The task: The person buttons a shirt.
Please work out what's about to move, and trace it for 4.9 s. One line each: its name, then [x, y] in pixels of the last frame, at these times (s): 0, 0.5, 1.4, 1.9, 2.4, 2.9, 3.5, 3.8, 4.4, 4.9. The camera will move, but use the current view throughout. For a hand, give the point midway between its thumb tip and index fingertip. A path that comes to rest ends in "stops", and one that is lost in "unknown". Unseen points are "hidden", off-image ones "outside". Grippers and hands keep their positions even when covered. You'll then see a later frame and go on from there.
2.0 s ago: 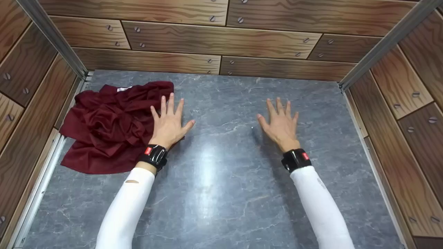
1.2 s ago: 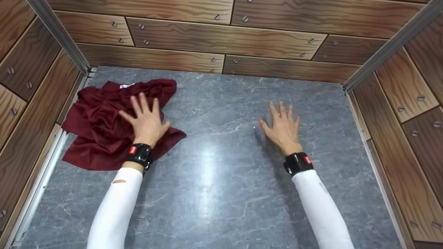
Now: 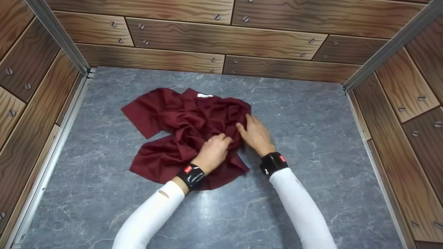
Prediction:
dark red short-sleeved shirt: [197, 138] [207, 142] [217, 145] [217, 151] [216, 151] [215, 151] [219, 149] [227, 138] [220, 144] [227, 141]
left hand: [234, 148] [239, 139] [189, 124] [201, 122] [213, 113] [177, 116] [166, 112] [158, 86] [191, 137] [205, 143]
right hand: [248, 123] [264, 132] [276, 125] [280, 114] [230, 130] [261, 121] [293, 109] [318, 86] [273, 150] [292, 120]

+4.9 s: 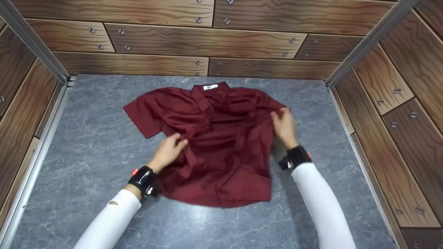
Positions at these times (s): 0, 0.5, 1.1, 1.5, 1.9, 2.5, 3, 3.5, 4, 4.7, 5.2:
dark red short-sleeved shirt: [215, 143] [215, 145] [220, 156] [220, 155] [216, 152] stops
left hand: [193, 147] [181, 161] [184, 175] [196, 139] [197, 126] [213, 117] [207, 113] [201, 110] [220, 138] [220, 148] [220, 151]
right hand: [279, 118] [269, 154] [284, 151] [265, 131] [256, 123] [248, 121] [223, 127] [217, 151] [233, 159] [222, 106] [224, 93]

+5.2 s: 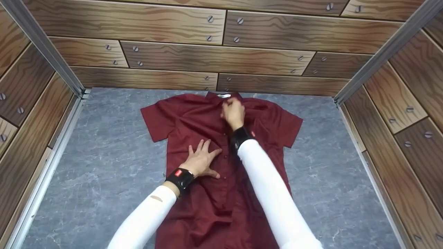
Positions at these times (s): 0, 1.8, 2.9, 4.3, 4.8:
left hand: [227, 166] [222, 138] [249, 163] [193, 139] [176, 154]

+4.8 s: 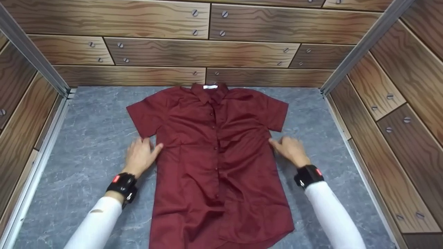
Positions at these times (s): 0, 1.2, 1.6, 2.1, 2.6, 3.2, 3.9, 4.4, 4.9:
dark red short-sleeved shirt: [217, 158] [218, 136] stops
left hand: [167, 150] [170, 127] [205, 157] [223, 181] [218, 186] [218, 188] [236, 176] [194, 146] [170, 139]
right hand: [279, 147] [284, 127] [249, 153] [232, 177] [244, 164] [242, 177] [248, 155] [277, 135] [279, 134]

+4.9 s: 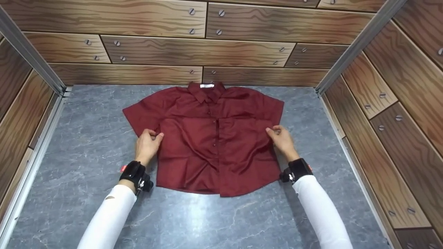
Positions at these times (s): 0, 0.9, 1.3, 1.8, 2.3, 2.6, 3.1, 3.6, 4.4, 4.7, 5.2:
dark red short-sleeved shirt: [215, 137] [217, 149] [218, 153] [217, 160] [217, 161] [216, 157] [216, 156] [216, 158] [216, 140] [214, 132] [213, 137]
left hand: [167, 137] [170, 148] [169, 153] [166, 154] [176, 139] [183, 136] [171, 135] [170, 159] [164, 127] [162, 124] [166, 153]
right hand: [275, 132] [277, 140] [278, 148] [275, 149] [256, 137] [252, 133] [269, 130] [277, 156] [282, 130] [285, 130] [279, 161]

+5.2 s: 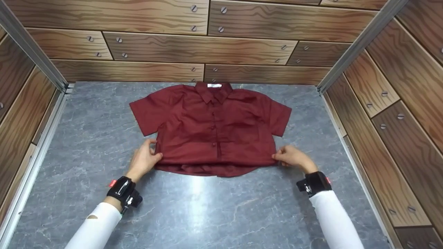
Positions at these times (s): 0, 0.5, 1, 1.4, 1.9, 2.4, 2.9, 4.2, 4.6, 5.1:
dark red short-sleeved shirt: [214, 134] [214, 134] [214, 139] [215, 146] [215, 149] [216, 158] [217, 164] stops
left hand: [167, 149] [200, 144] [200, 153] [203, 148] [203, 144] [203, 153] [203, 160] [217, 128] [217, 128] [220, 134]
right hand: [280, 159] [240, 139] [239, 148] [239, 142] [235, 138] [236, 147] [237, 152] [224, 129] [221, 132] [221, 136]

